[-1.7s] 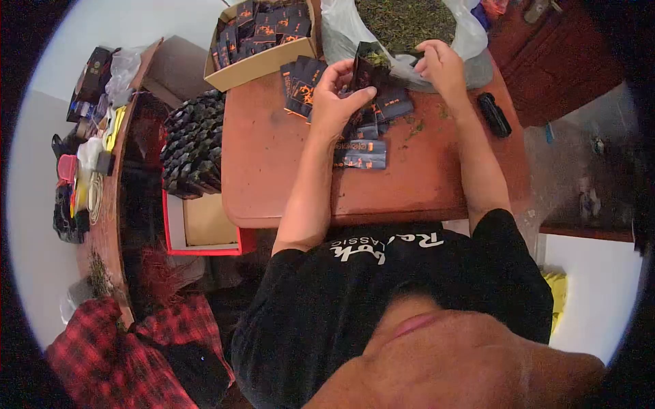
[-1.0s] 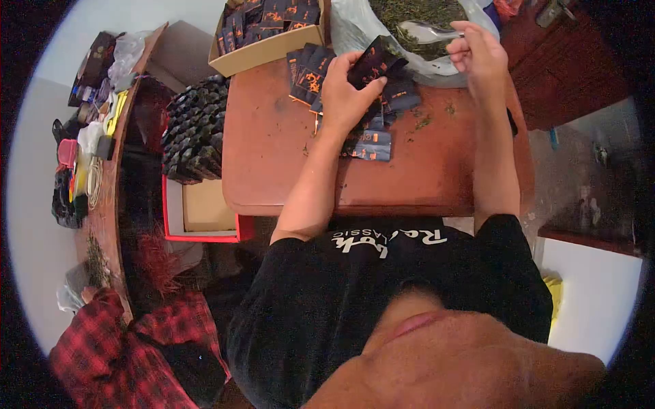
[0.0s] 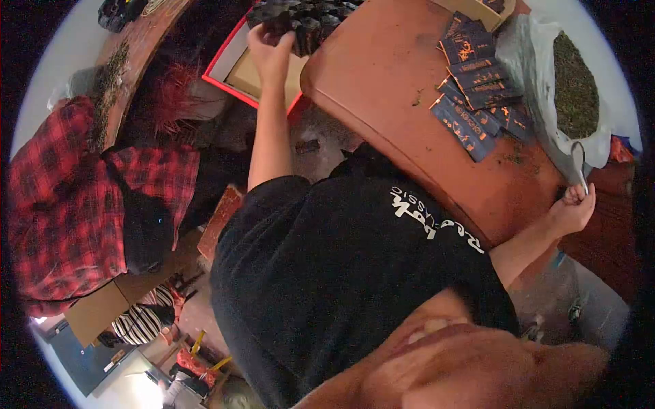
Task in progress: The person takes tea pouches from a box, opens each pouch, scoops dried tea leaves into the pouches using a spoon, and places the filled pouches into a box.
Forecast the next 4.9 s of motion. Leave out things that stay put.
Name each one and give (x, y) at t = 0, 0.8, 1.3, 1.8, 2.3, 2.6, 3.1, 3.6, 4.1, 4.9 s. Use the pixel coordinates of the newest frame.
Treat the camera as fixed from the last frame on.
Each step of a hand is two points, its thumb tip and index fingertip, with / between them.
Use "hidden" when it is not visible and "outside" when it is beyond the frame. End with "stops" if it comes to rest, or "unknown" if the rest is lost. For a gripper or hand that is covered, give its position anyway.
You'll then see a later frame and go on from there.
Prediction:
metal spoon: (579, 164) (564, 156) (561, 156) (553, 153) (554, 154) (550, 150) (547, 147) (548, 146) (552, 144) (541, 136)
black tea pouch with orange print: (469, 46) (469, 46) (469, 46) (469, 46) (469, 46) (472, 52) (474, 51) (474, 43) (507, 85) (510, 106)
left hand: (291, 32)/(266, 24) (283, 43)/(260, 37) (272, 41)/(254, 37) (464, 56)/(466, 29) (470, 67)/(472, 39) (471, 67)/(468, 42) (489, 70)/(477, 50) (483, 60)/(491, 42) (510, 105)/(517, 75) (505, 120)/(529, 98)
right hand: (590, 196)/(590, 182) (579, 180)/(577, 168) (576, 180)/(573, 168) (570, 180)/(569, 167) (571, 181)/(569, 167) (566, 173)/(565, 160) (565, 169)/(563, 156) (567, 171)/(564, 158) (571, 176)/(567, 160) (561, 160)/(554, 144)

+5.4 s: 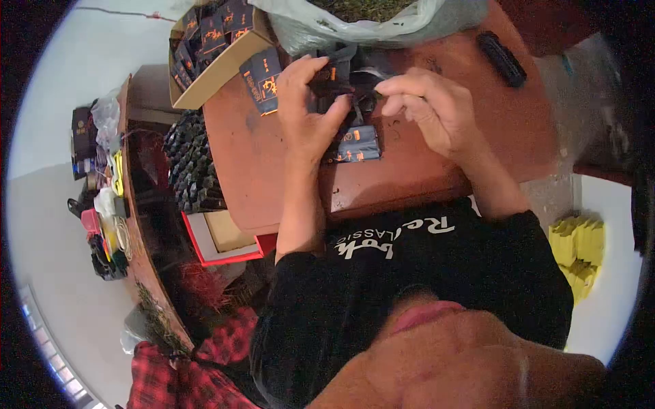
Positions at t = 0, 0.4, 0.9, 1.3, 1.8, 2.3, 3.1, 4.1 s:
metal spoon: (370, 74) (372, 80) (371, 73) (373, 70) (378, 65) (363, 60) outside outside
black tea pouch with orange print: (332, 80) (338, 87) (342, 89) (350, 85) (346, 82) (330, 83) (317, 74) (311, 69)
left hand: (341, 95)/(321, 61) (346, 99)/(328, 62) (347, 99)/(336, 66) (360, 101)/(337, 64) (347, 98)/(334, 63) (338, 90)/(318, 60) (327, 85)/(301, 59) (325, 80)/(295, 56)
right hand: (404, 94)/(382, 83) (396, 115)/(384, 103) (395, 96)/(383, 85) (407, 92)/(390, 82) (408, 87)/(393, 75) (412, 87)/(398, 69) outside outside

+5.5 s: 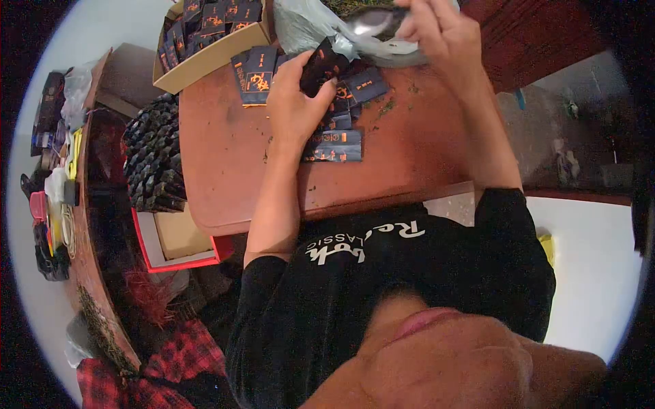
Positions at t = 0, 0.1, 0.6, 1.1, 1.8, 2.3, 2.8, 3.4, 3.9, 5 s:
metal spoon: (379, 18) (393, 6) (372, 13) (380, 13) (372, 30) (348, 41) (398, 28) (394, 19) (389, 16) (367, 33)
right hand: (415, 6)/(402, 6) outside outside/(380, 2) outside/(393, 3) outside/(387, 11) (360, 44)/(353, 37) (412, 10)/(407, 11) (412, 7)/(401, 10) outside/(400, 4) (399, 25)/(385, 16)

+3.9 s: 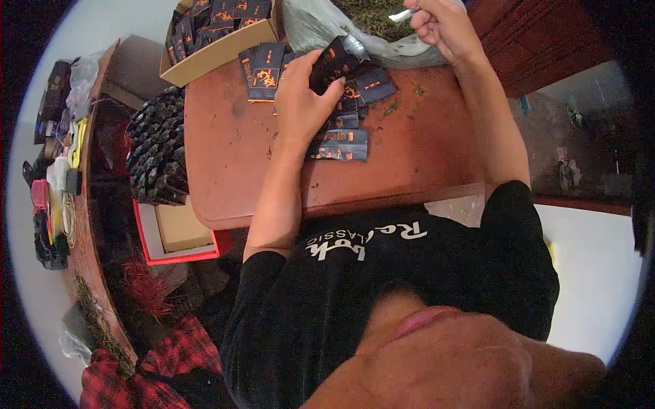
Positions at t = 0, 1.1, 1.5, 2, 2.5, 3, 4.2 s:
metal spoon: (397, 17) (375, 33) (403, 27) (413, 38) (422, 46) (425, 49) (417, 51)
black tea pouch with orange print: (334, 65) (334, 64) (335, 61) (311, 60) (245, 104) (164, 197) hidden
left hand: (338, 80)/(322, 53) (339, 82)/(320, 54) (336, 79)/(316, 50) (322, 77)/(294, 48) (259, 117)/(233, 108) (176, 196)/(152, 201) (162, 210)/(159, 211)
right hand: outside/(408, 6) (407, 27)/(393, 17) (427, 18)/(420, 11) (449, 35)/(438, 30) (455, 42)/(444, 36) (460, 47)/(451, 41) (450, 54)/(440, 47)

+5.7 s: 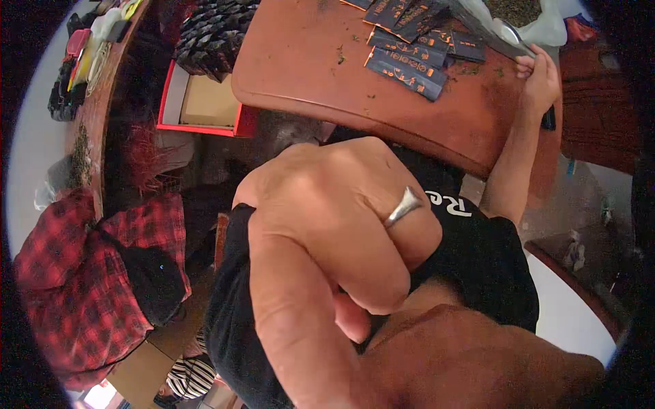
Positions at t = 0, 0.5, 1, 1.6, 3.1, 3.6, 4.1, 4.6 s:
metal spoon: (514, 38) (513, 37) (514, 40) (515, 40) (512, 37) (526, 38) (517, 32) (510, 25)
black tea pouch with orange print: (357, 2) (357, 2) (357, 2) (357, 2) (357, 2) (357, 2) (357, 2) outside
left hand: (372, 339)/(348, 344) (188, 50)/(159, 58) (245, 61)/(195, 64) (251, 51)/(201, 54) (240, 56)/(200, 58) (227, 56)/(196, 56) outside outside
right hand: (540, 55)/(532, 46) (539, 55)/(531, 45) (538, 56)/(531, 49) (535, 54)/(527, 47) (534, 53)/(525, 46) (550, 66)/(542, 58) (548, 60)/(538, 46) (547, 57)/(532, 38)

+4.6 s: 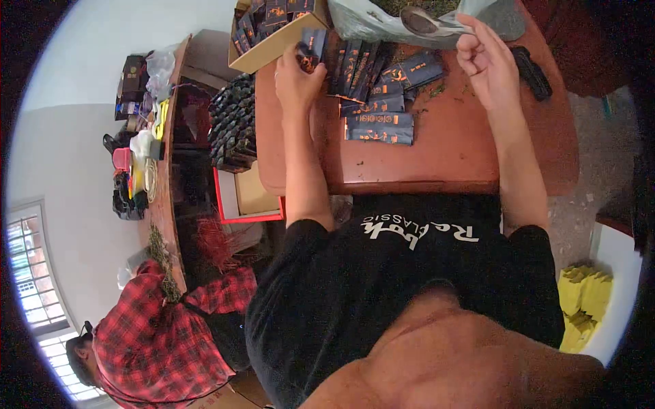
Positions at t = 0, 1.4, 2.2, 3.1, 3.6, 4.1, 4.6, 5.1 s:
metal spoon: (430, 22) (395, 39) (403, 46) hidden hidden hidden hidden (395, 42)
black tea pouch with orange print: (310, 49) (377, 61) (376, 66) hidden hidden (364, 54) (368, 54) (374, 59)
left hand: (321, 66)/(296, 44) (379, 72)/(362, 38) (387, 71)/(369, 44) (388, 74)/(375, 43) (382, 71)/(365, 44) (379, 64)/(357, 38) (378, 64)/(363, 40) (382, 63)/(366, 37)
right hand: (482, 27)/(458, 17) (431, 48)/(414, 42) (431, 39)/(414, 37) (437, 38)/(419, 38) (433, 50)/(420, 41) (417, 68)/(407, 55) (409, 67)/(403, 53) (421, 60)/(410, 50)

